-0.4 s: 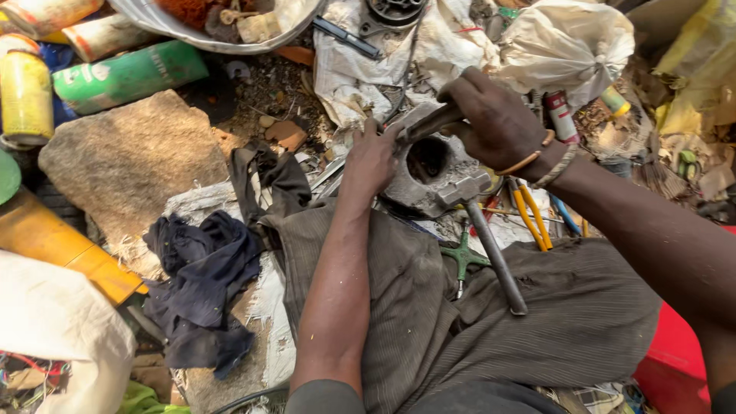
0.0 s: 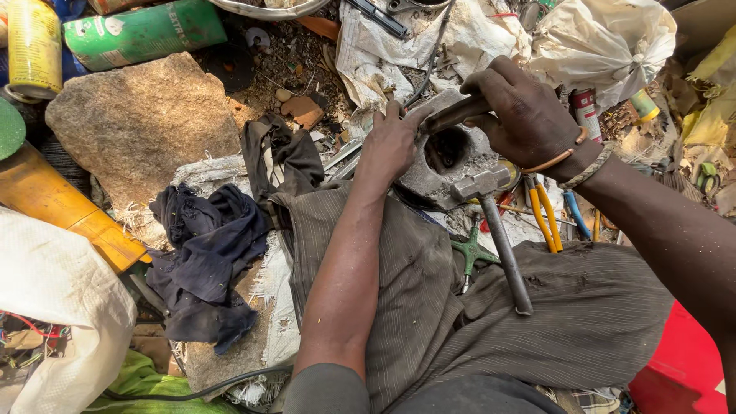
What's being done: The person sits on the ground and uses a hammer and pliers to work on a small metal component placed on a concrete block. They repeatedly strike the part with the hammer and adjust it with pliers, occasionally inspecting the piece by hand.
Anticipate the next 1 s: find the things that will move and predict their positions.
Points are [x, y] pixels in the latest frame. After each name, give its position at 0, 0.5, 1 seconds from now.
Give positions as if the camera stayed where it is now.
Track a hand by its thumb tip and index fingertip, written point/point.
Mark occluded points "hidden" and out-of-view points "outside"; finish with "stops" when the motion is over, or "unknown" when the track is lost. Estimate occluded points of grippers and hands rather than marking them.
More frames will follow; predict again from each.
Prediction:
left hand: [403, 139]/[429, 106] [417, 146]/[428, 107] [474, 120]/[471, 83]
right hand: [477, 118]/[471, 86] [465, 119]/[458, 81] [472, 130]/[438, 52]

